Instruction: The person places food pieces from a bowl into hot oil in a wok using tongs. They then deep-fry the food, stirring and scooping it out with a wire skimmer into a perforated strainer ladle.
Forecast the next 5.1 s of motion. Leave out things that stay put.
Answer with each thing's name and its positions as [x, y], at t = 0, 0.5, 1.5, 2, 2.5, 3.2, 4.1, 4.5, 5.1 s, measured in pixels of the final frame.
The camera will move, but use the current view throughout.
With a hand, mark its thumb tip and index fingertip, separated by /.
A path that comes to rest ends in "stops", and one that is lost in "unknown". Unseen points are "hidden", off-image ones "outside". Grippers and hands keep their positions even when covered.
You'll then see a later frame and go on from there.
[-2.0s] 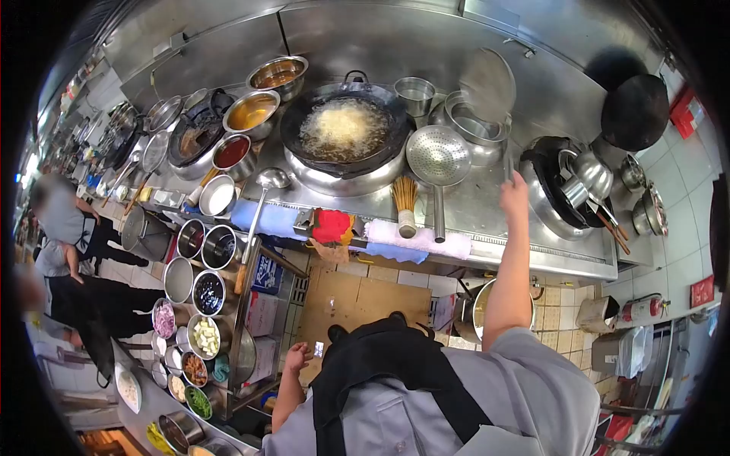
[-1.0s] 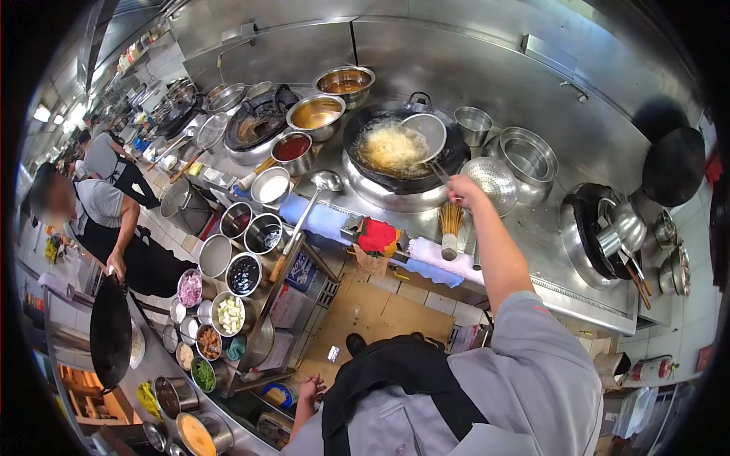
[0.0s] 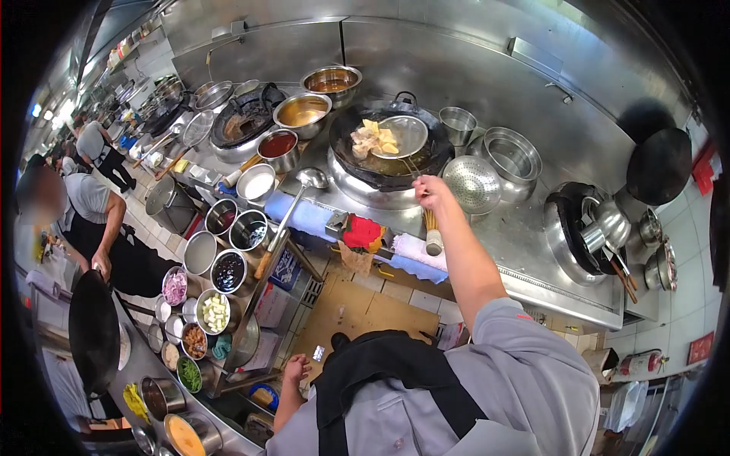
wire mesh skimmer: [399, 137] [409, 133] [425, 132] [439, 110] [376, 124] [412, 100] [398, 135] [379, 138] [405, 132]
batch of fried food pieces: [373, 139] [386, 134] [386, 144] [388, 146] [390, 146] [385, 144] [376, 142] [363, 141] [382, 146]
left hand: [303, 355]/[305, 356] [307, 352]/[308, 353] [307, 354]/[309, 355] [308, 355]/[310, 355] [304, 360]/[306, 362] [301, 371]/[302, 372] [300, 369]/[301, 370] [301, 365]/[303, 366] [305, 356]/[306, 357]
right hand: [416, 177]/[419, 177] [417, 182]/[418, 181] [448, 177]/[446, 174] [463, 167]/[461, 158] [418, 167]/[419, 165] [445, 151]/[443, 153] [438, 176]/[439, 177] [410, 181]/[413, 181] [434, 182]/[438, 176]

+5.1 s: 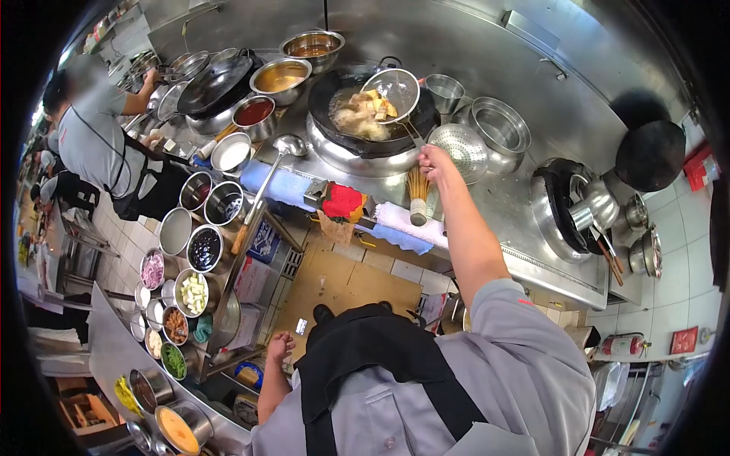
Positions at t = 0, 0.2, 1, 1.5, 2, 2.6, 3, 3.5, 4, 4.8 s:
wire mesh skimmer: [390, 96] [396, 94] [415, 82] [382, 64] [359, 84] [357, 96] [367, 94] [353, 97] [369, 86] [370, 99]
right hand: [420, 149]/[424, 143] [417, 150]/[421, 144] [448, 144]/[441, 134] [429, 126]/[426, 123] [394, 131]/[391, 125] [413, 164]/[409, 163] [428, 168]/[422, 167] [420, 167]/[418, 162] [437, 162]/[432, 157] [433, 166]/[431, 159]

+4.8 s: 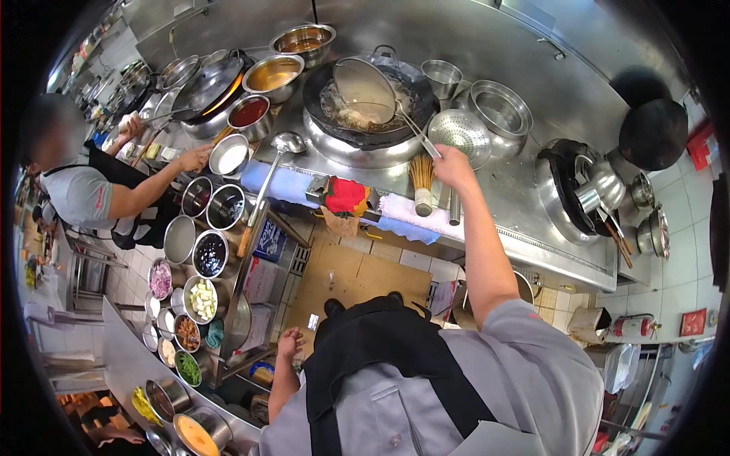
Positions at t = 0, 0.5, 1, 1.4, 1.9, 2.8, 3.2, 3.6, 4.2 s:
wire mesh skimmer: [365, 90] [363, 81] [366, 77] [356, 93] [349, 89] [433, 90] [510, 140] [461, 149] [464, 146]
left hand: [297, 329]/[299, 330] [300, 327]/[301, 327] [299, 329]/[301, 329] [300, 321]/[302, 323] [299, 330]/[301, 331] [307, 318]/[308, 320] [316, 305]/[316, 307] [317, 300]/[317, 300] [315, 329]/[315, 329]
right hand: [435, 156]/[432, 148] [421, 156]/[415, 153] [449, 147]/[444, 141] [425, 141]/[423, 136] [409, 141]/[408, 143] [498, 195]/[498, 182] [535, 250]/[538, 238] [461, 244]/[469, 225] [403, 238]/[406, 239]

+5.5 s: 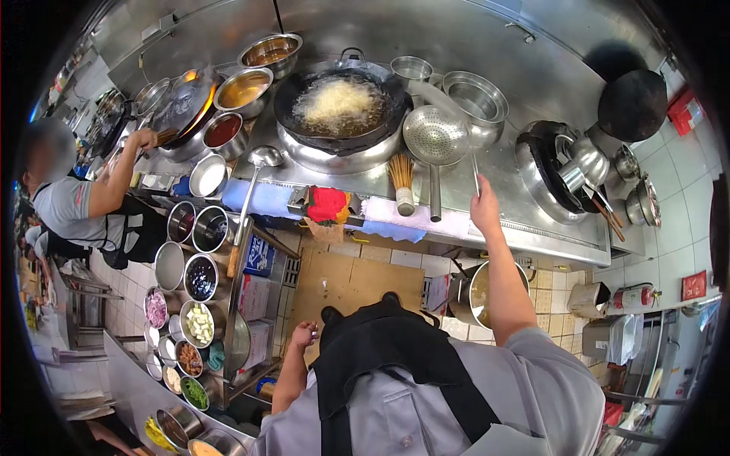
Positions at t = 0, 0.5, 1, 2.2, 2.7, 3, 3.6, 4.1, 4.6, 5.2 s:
wire mesh skimmer: [437, 100] [392, 64] [351, 98] [355, 98] [353, 91] [369, 89] [366, 74] [550, 109] [528, 128] [506, 147]
left hand: [314, 323]/[316, 324] [303, 338]/[305, 339] [302, 359]/[302, 359] [302, 335]/[305, 336] [301, 340]/[304, 340] [299, 341]/[301, 341] [302, 336]/[304, 337] [312, 344]/[311, 345] [313, 306]/[313, 309] [312, 140]/[312, 130]
right hand: [477, 192]/[480, 175] [417, 134]/[417, 131] [376, 143]/[373, 143] [382, 146]/[385, 143] [399, 140]/[399, 135] [404, 139]/[405, 131] [414, 131]/[415, 125] [534, 180]/[542, 174] [535, 189]/[539, 183] [505, 230]/[509, 225]

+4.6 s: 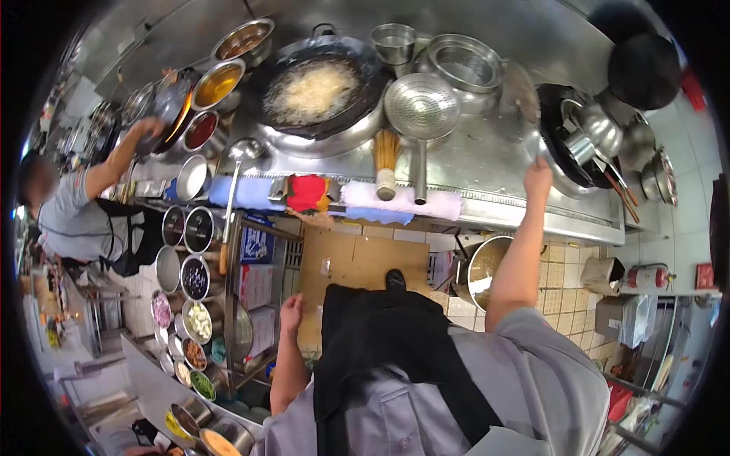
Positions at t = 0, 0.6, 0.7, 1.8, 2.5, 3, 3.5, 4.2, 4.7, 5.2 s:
wire mesh skimmer: [522, 93] [497, 118] [492, 123] [342, 36] [278, 97] [268, 96] [265, 96] [265, 91] [263, 91] [287, 80]
batch of fried food pieces: [311, 90] [311, 90] [311, 90] [311, 90] [275, 96] [265, 100] [260, 103] [254, 91] [248, 100] [268, 101]
left hand: [300, 297]/[302, 299] [271, 135]/[271, 124] [280, 133]/[280, 125] [266, 300]/[268, 298] [263, 291]/[264, 289] [262, 292]/[265, 290] [265, 282]/[269, 280] [265, 288]/[268, 287] [264, 293]/[267, 292] [270, 289]/[272, 288]
right hand: [534, 165]/[539, 156] [496, 215]/[503, 208] [490, 227]/[497, 219] [399, 91]/[400, 83] [335, 132]/[334, 128] [322, 132]/[322, 134] [322, 129]/[322, 131] [314, 128]/[311, 132] [322, 136]/[324, 138] [358, 138]/[362, 130]

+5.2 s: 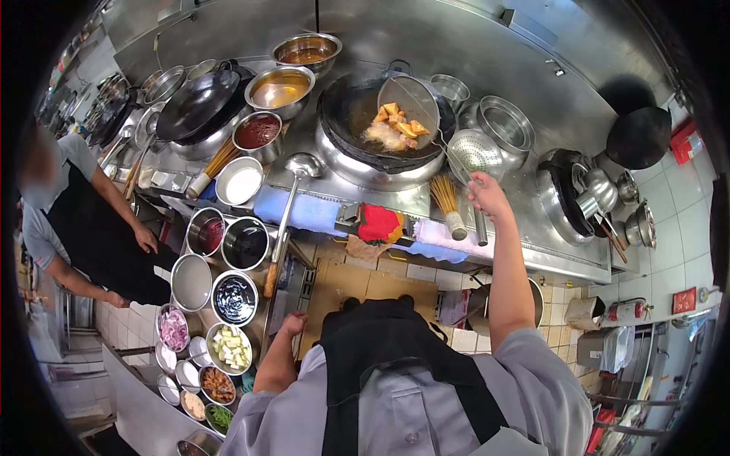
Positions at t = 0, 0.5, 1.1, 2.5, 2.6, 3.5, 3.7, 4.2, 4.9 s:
wire mesh skimmer: [408, 112] [406, 115] [416, 107] [441, 100] [443, 98] [407, 115] [416, 113] [457, 92] [386, 116]
batch of fried food pieces: [395, 125] [396, 134] [391, 122] [391, 122] [391, 122] [372, 121] [369, 121] [379, 119] [360, 122]
left hand: [307, 317]/[307, 316] [300, 325]/[302, 324] [298, 327]/[298, 326] [305, 316]/[305, 315] [304, 315]/[304, 314] [308, 314]/[309, 313] [307, 317]/[306, 316] [304, 321]/[305, 320] [302, 333]/[302, 328]
right hand: [470, 184]/[468, 178] [486, 190]/[484, 185] [543, 203]/[540, 188] [473, 185]/[476, 176] [466, 175]/[469, 165] [444, 179]/[446, 172] [452, 182]/[454, 175] [487, 166]/[488, 160] [446, 160]/[445, 156]

